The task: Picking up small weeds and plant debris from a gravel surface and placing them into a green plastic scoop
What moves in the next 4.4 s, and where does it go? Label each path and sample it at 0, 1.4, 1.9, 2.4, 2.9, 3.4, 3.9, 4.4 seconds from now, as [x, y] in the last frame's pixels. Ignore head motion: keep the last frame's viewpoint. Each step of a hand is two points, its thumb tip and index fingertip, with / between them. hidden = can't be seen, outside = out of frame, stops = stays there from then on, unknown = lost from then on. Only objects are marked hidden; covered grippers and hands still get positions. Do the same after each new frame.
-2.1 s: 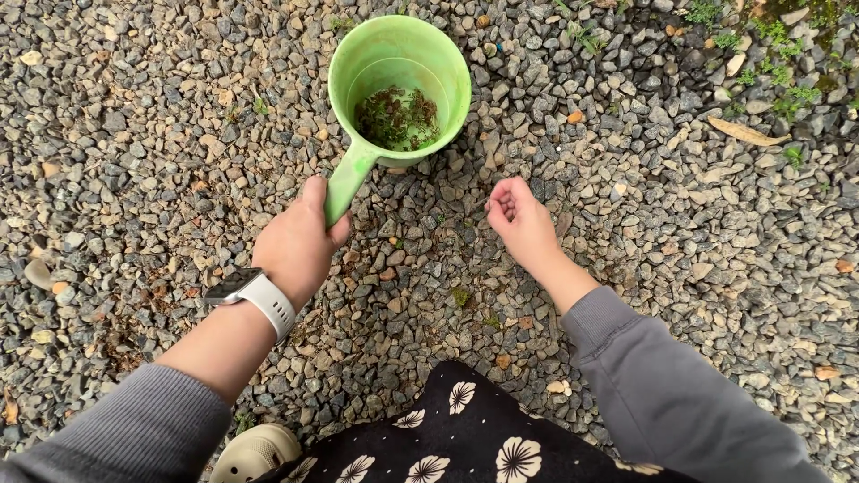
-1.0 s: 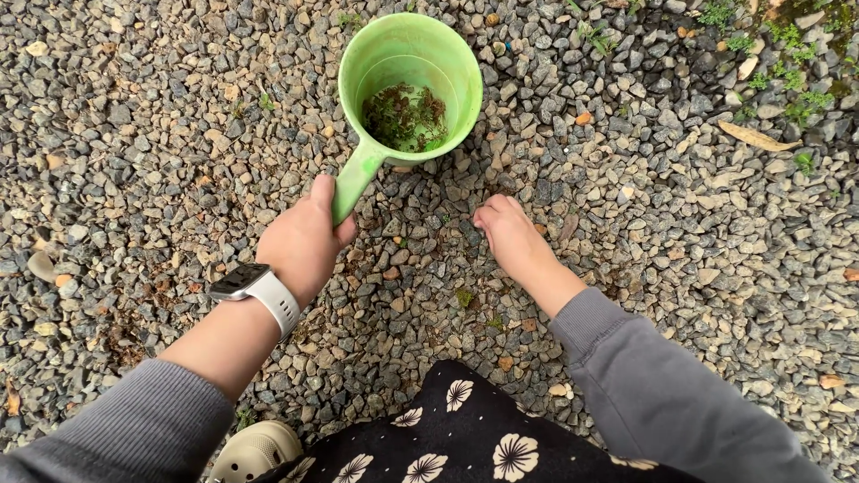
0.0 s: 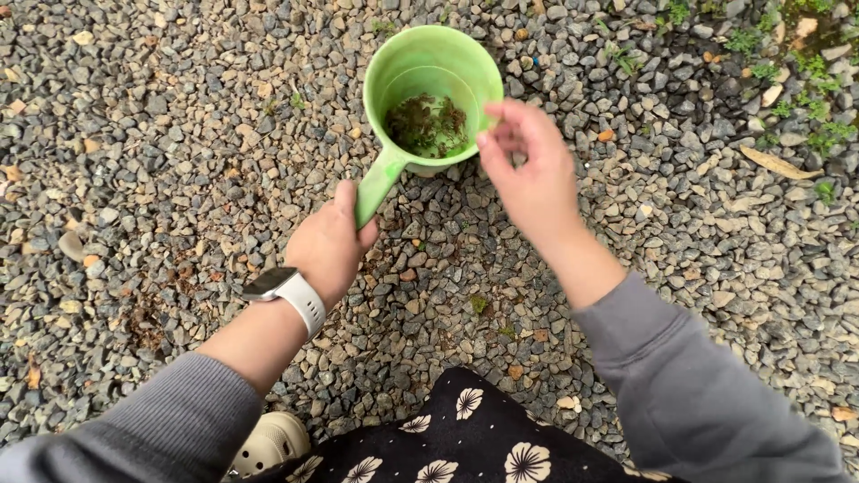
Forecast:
left hand: [371, 221]/[353, 202] [280, 214]/[249, 210] [283, 215]/[253, 211] [284, 215]/[252, 210] [287, 215]/[255, 210] [287, 219]/[255, 213] [300, 218]/[271, 208] [323, 215]/[293, 204]
right hand: [475, 149]/[480, 116] [421, 253]/[414, 241] [422, 251]/[426, 242] [426, 244]/[429, 242] [436, 247]/[423, 242] [420, 253]/[419, 247] [434, 248]/[438, 246] [431, 248]/[432, 241]

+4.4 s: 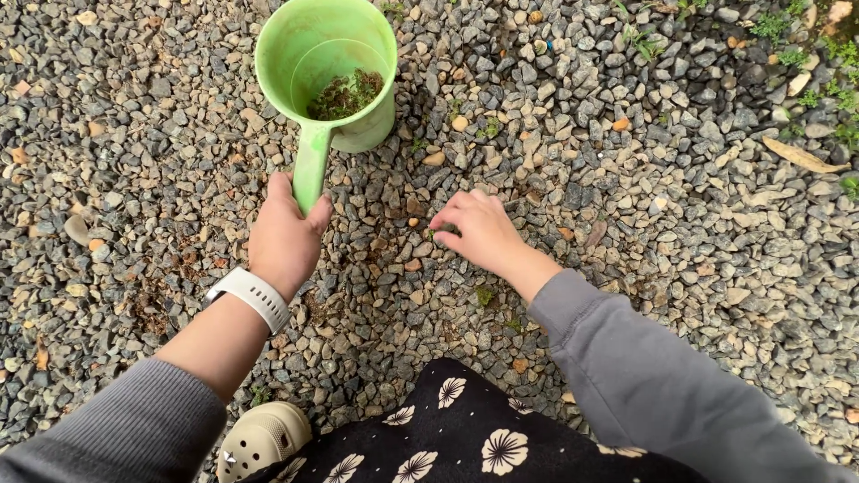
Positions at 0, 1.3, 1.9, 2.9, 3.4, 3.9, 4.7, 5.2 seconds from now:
left hand: [329, 199]/[299, 188] [351, 204]/[323, 188] [337, 204]/[309, 192] [321, 203]/[287, 189] [322, 203]/[291, 191] [264, 140]/[232, 122] [261, 137]/[248, 107] [241, 131]/[217, 106]
right hand: [438, 236]/[439, 229] [488, 146]/[489, 146] [472, 196]/[476, 183] [475, 231]/[476, 215] [478, 221]/[482, 219] [535, 207]/[542, 207] [461, 54]/[454, 6] [541, 138]/[539, 113]

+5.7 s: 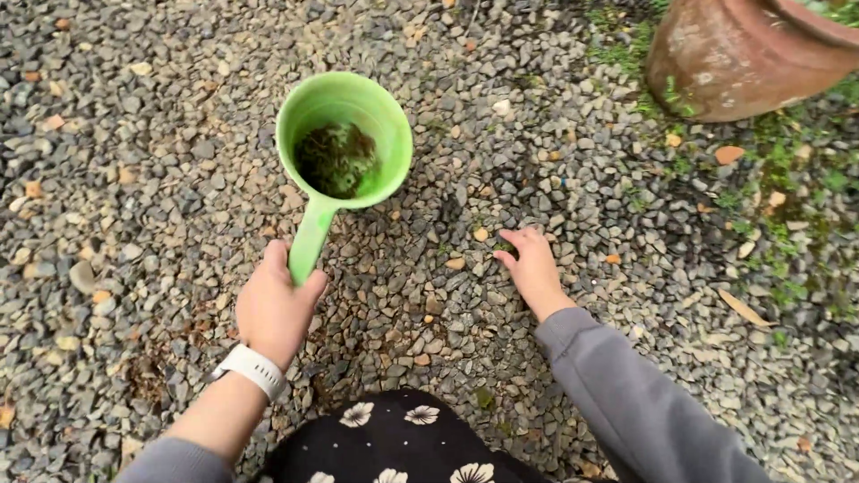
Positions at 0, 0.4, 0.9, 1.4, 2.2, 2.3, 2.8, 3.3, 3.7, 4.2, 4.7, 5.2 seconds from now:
small leafy green weed: [505, 244] hidden hidden hidden hidden hidden [481, 222] hidden hidden hidden hidden hidden
left hand: [320, 265]/[295, 255] [330, 275]/[306, 264] [359, 264]/[336, 249] [356, 263]/[332, 247] [355, 265]/[336, 246] [355, 266]/[337, 247] [354, 269]/[335, 248] [353, 267]/[335, 247] [353, 267]/[336, 246] [355, 263]/[338, 244] [284, 240]/[248, 238] [260, 254]/[226, 254]
right hand: [494, 256]/[501, 232] [505, 247]/[508, 239] [515, 242]/[517, 242] [534, 216]/[536, 215] [470, 188]/[467, 161] [483, 202]/[482, 183] [472, 233]/[476, 214] [483, 224]/[485, 225] [504, 208]/[508, 206] [471, 143]/[466, 134] [435, 266]/[445, 246] [446, 253]/[451, 251]

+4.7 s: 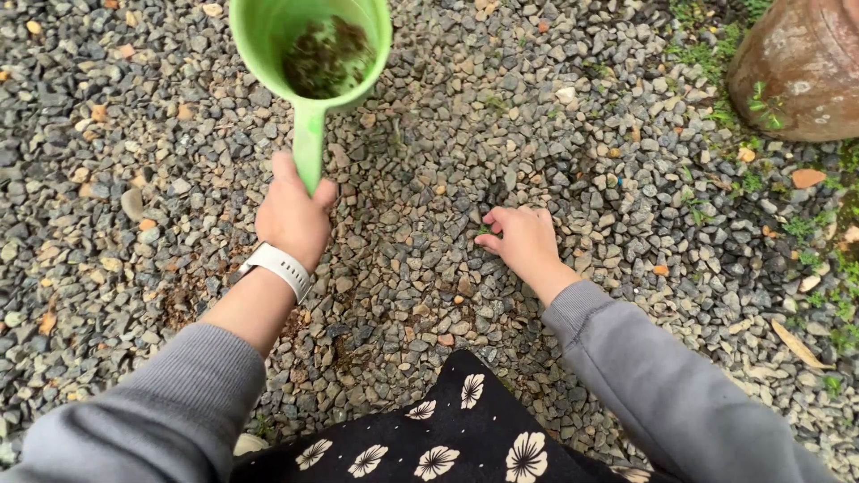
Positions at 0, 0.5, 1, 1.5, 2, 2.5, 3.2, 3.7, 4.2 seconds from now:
left hand: [332, 189]/[299, 181] [307, 200]/[274, 193] [344, 202]/[311, 195] [382, 226]/[354, 211] [367, 230]/[341, 210] [354, 230]/[325, 212] [395, 202]/[372, 177] [392, 96]/[358, 81] [192, 155]/[164, 135]
right hand: [474, 244]/[488, 225] [487, 232]/[492, 232] [520, 198]/[524, 199] [506, 131]/[506, 119] [485, 248]/[486, 236] [483, 252]/[485, 253] [511, 91]/[509, 75] outside [439, 130]/[424, 111]

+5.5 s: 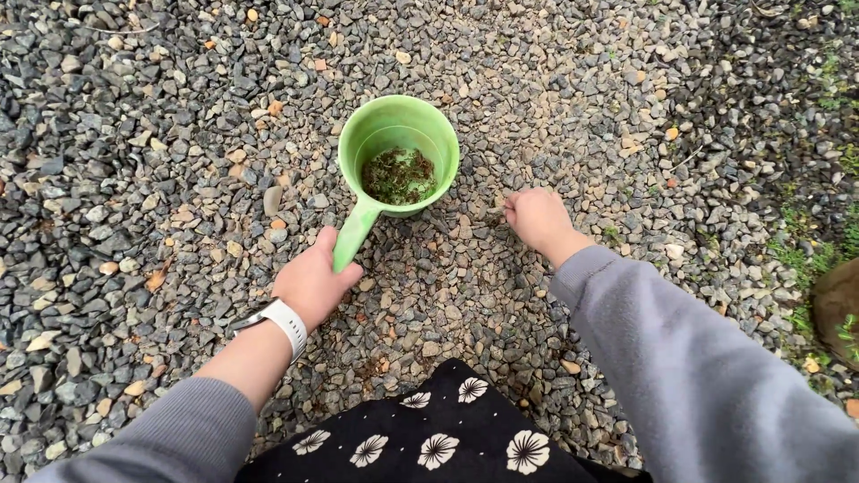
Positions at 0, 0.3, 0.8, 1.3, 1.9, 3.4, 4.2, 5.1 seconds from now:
left hand: [358, 269]/[335, 251] [361, 269]/[336, 250] [380, 260]/[354, 242] [384, 265]/[362, 236] [386, 267]/[364, 241] [397, 264]/[372, 247] [389, 281]/[371, 261] [390, 280]/[370, 261]
right hand: [511, 214]/[512, 212] [527, 226]/[531, 221] [553, 240]/[556, 236] [518, 237]/[523, 224] [525, 234]/[525, 230] [481, 269]/[483, 261] [458, 305]/[460, 294] [463, 285]/[466, 282]

